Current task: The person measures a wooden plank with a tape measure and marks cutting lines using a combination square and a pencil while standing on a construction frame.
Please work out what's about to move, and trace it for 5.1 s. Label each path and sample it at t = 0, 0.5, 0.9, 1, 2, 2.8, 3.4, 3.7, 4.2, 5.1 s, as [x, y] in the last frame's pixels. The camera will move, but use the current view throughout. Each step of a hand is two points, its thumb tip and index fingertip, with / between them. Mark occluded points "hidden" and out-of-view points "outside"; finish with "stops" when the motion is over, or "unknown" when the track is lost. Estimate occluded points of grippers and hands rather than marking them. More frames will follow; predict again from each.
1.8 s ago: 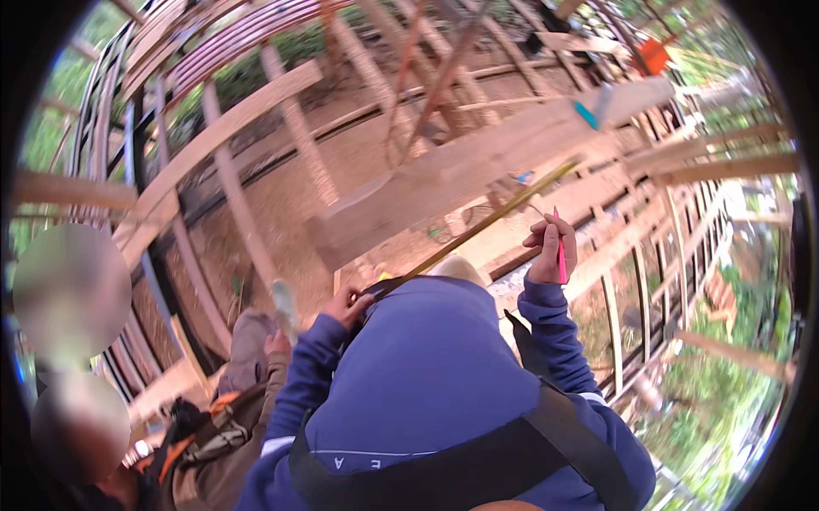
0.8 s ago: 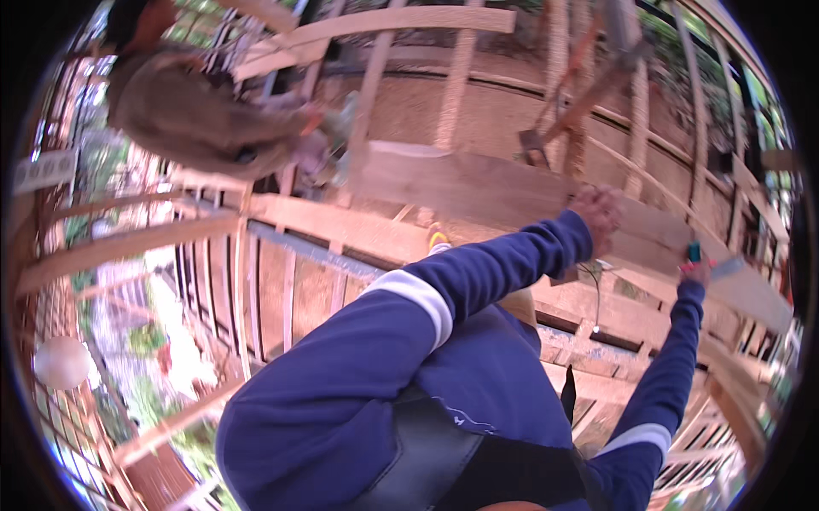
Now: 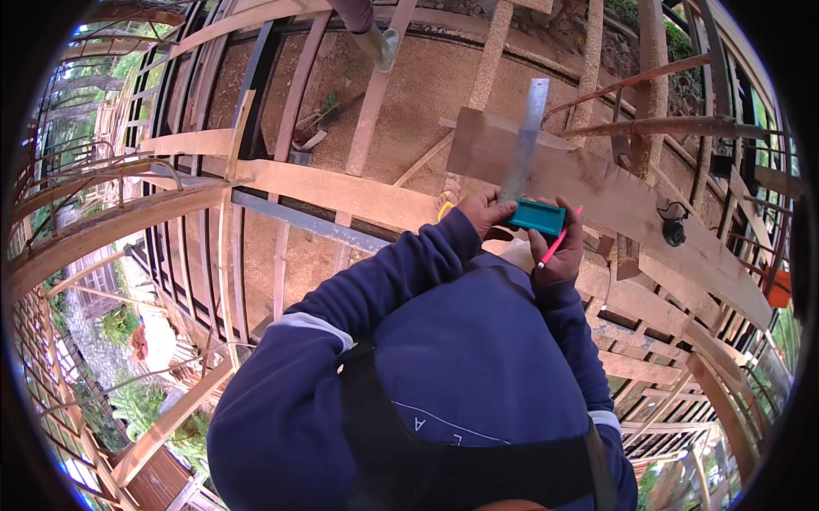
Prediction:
steel square with teal handle: [522, 166] [495, 150] [489, 144] [489, 145] [484, 142] [492, 133] [485, 147] stops
pink-red pencil: [558, 240] [540, 216] [540, 206] [540, 206] [548, 215] [488, 160] [496, 98] [496, 111] [494, 125] [500, 103]
left hand: [512, 201]/[517, 199] [484, 195]/[486, 195] [488, 190]/[487, 193] [487, 190]/[488, 193] stops
right hand: [533, 233]/[561, 200] [517, 210]/[525, 204] [516, 197]/[520, 197] [515, 198]/[520, 195] [544, 205]/[542, 198] [472, 166]/[478, 166] [480, 108]/[488, 108] [481, 115]/[487, 115] [477, 134]/[483, 134] [482, 107]/[489, 107]

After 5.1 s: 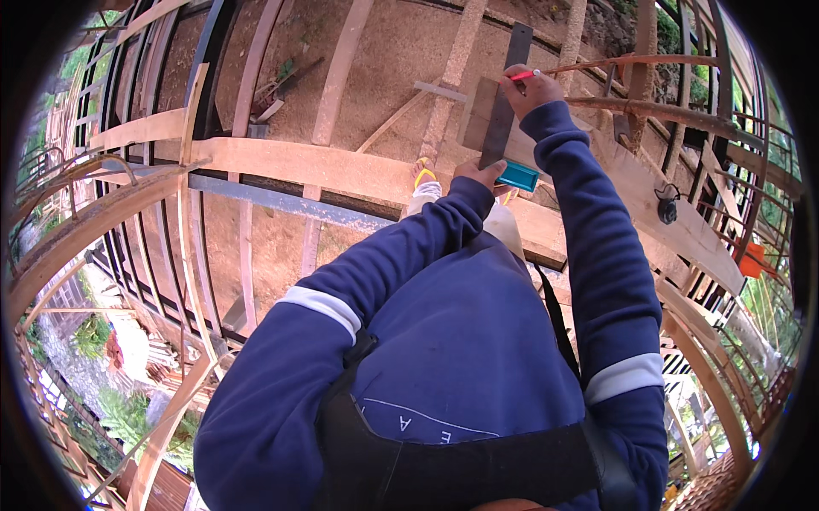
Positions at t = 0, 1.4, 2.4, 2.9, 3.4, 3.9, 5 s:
black tape measure: [667, 210] [679, 228] [708, 255] [715, 323] [725, 330] [739, 317] [736, 286]
steel square with teal handle: [502, 121] [538, 347] [587, 368] [639, 353] [719, 331] [736, 323] [738, 287]
pink-red pencil: [522, 77] hidden hidden hidden [714, 339] [732, 327] [733, 292]
left hand: [503, 159]/[500, 166] [654, 219]/[677, 194] [697, 251]/[708, 239] [706, 324]/[711, 311] [716, 329]/[723, 321] [731, 289]/[741, 275] [726, 290]/[736, 274]
right hand: [503, 79]/[508, 79] [524, 336]/[525, 341] [583, 354]/[579, 358] [634, 350]/[632, 352] [718, 329]/[716, 329] [735, 316]/[734, 320] [734, 287]/[734, 289]

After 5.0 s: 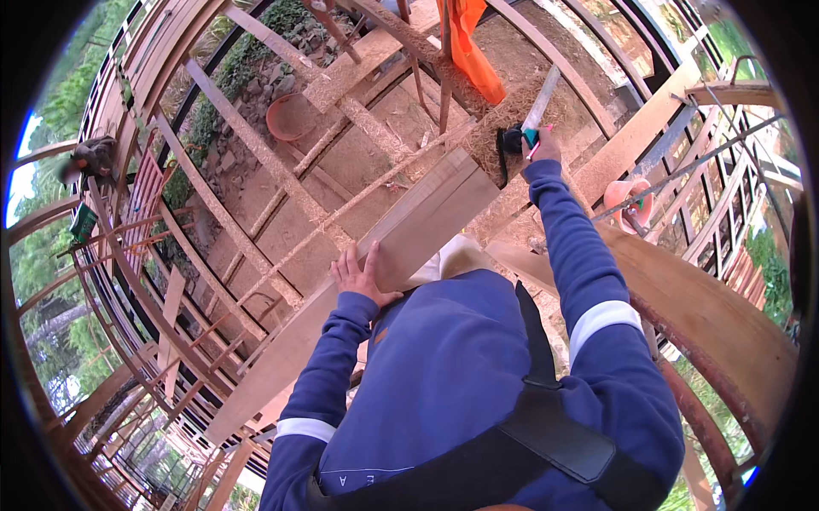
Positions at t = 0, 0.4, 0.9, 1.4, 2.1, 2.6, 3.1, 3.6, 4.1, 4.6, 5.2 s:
steel square with teal handle: [537, 110] [586, 150] [455, 207] [448, 203] [446, 205] [446, 204] [445, 208] [445, 209] [443, 209] [443, 210] [443, 200]
pink-red pencil: [539, 143] [580, 203] [514, 228] [504, 222] [505, 220] [505, 219] [504, 225] [503, 226] [504, 226] [506, 224] [509, 214]
left hand: [397, 294]/[375, 242] [380, 269]/[369, 236] [466, 231]/[473, 200] [461, 235]/[471, 203] [459, 236]/[474, 206] [456, 231]/[473, 208] [454, 232]/[472, 211] [453, 234]/[477, 212] [458, 233]/[478, 210] [459, 236]/[478, 208] [448, 240]/[453, 206]
right hand: [524, 138]/[534, 132] [569, 172]/[570, 168] [495, 213]/[493, 215] [488, 208]/[487, 209] [486, 206]/[484, 210] [486, 206]/[485, 210] [484, 211]/[484, 215] [484, 211]/[486, 217] [484, 211]/[485, 215] [485, 210]/[486, 215] [486, 200]/[488, 207]

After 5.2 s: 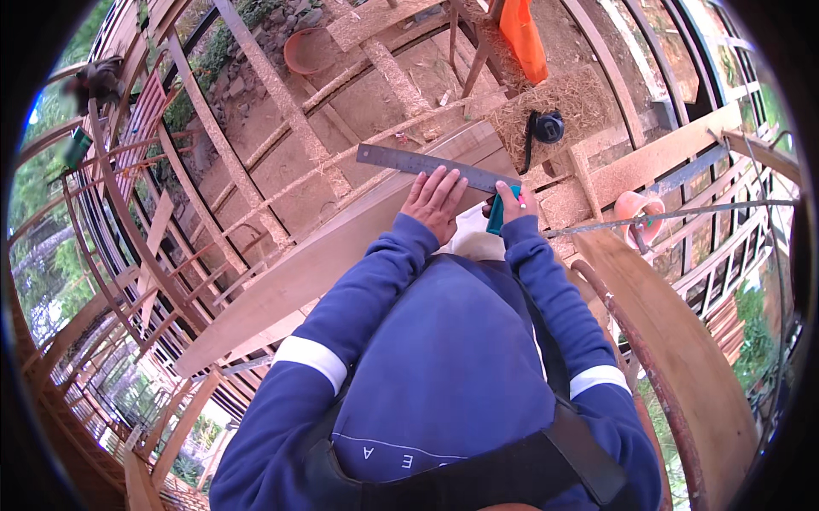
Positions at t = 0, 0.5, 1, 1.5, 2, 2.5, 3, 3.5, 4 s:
steel square with teal handle: [454, 171] [453, 170] [423, 162] [421, 162] [421, 161] [434, 163] [447, 167] [449, 168] [457, 172]
pink-red pencil: [522, 202] [577, 201] [474, 152] [460, 147] [462, 147] [480, 152] [509, 166] [508, 167] [538, 178]
right hand: [500, 182]/[501, 188] [557, 172]/[556, 163] [456, 153]/[455, 151] [445, 150]/[444, 147] [445, 149]/[445, 146] [463, 154]/[464, 152] [494, 165]/[493, 165] [494, 166]/[493, 166] [524, 176]/[524, 176]

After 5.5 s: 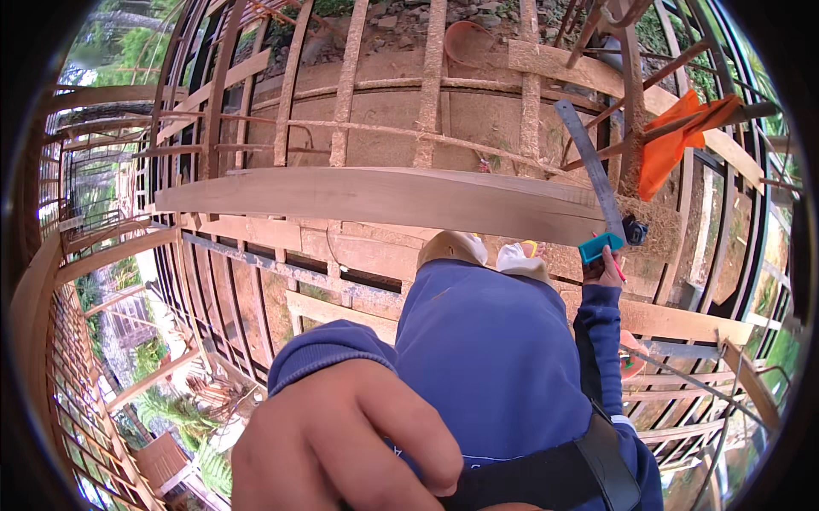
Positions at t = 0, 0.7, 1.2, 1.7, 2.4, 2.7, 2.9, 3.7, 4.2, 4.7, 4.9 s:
steel square with teal handle: [599, 185] [462, 191] [396, 202] [358, 202] [352, 193] [352, 192] [351, 194] [361, 192] stops
pink-red pencil: [618, 270] [493, 254] [383, 246] [340, 240] [338, 233] [339, 234] [338, 233] [349, 250] [347, 242] stops
left hand: outside [253, 189]/[254, 171] [328, 213]/[331, 202] [315, 191]/[314, 168] [317, 193]/[315, 167] [318, 194]/[315, 167] [317, 194]/[314, 168] [350, 202]/[354, 165] stops
right hand: [606, 248]/[610, 242] [471, 236]/[483, 221] [375, 254]/[378, 235] [337, 244]/[337, 229] [337, 237]/[334, 221] [338, 238]/[335, 221] [337, 237]/[334, 220] [336, 238]/[358, 235] [335, 235]/[351, 230] stops

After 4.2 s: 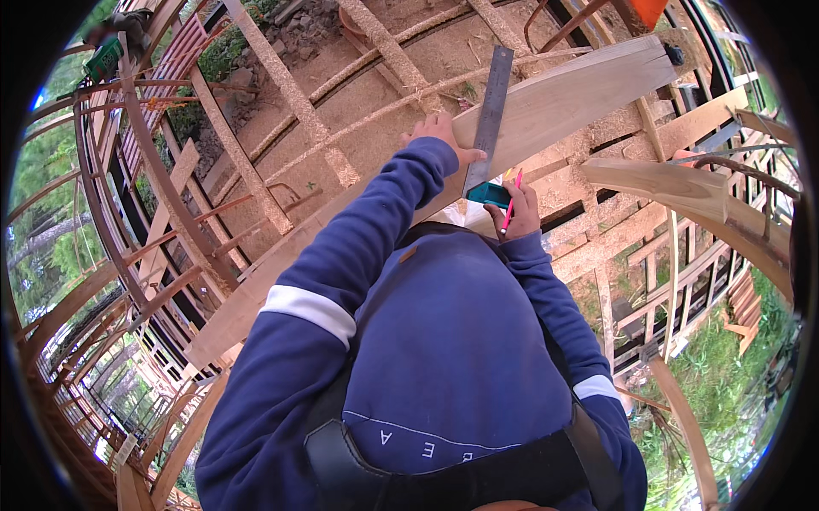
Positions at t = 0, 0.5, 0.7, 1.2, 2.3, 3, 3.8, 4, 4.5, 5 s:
pink-red pencil: [512, 201] [513, 199] [512, 199] [510, 198] [509, 199] [503, 132] [487, 122] [481, 120] [506, 114] [487, 102]
left hand: [483, 157]/[445, 116] [484, 156]/[445, 118] [484, 156]/[445, 119] [483, 156]/[443, 116] [478, 163]/[445, 116] [479, 160]/[446, 117] [532, 197]/[513, 160] [539, 173]/[517, 137] [539, 144]/[507, 113] [531, 133]/[505, 111]
right hand: [489, 205]/[508, 183] [490, 204]/[508, 182] [490, 204]/[507, 182] [490, 205]/[504, 182] [489, 205]/[503, 182] [493, 146]/[496, 115] [479, 145]/[487, 117] [475, 137]/[481, 119] [495, 111]/[494, 104] [490, 113]/[478, 110]

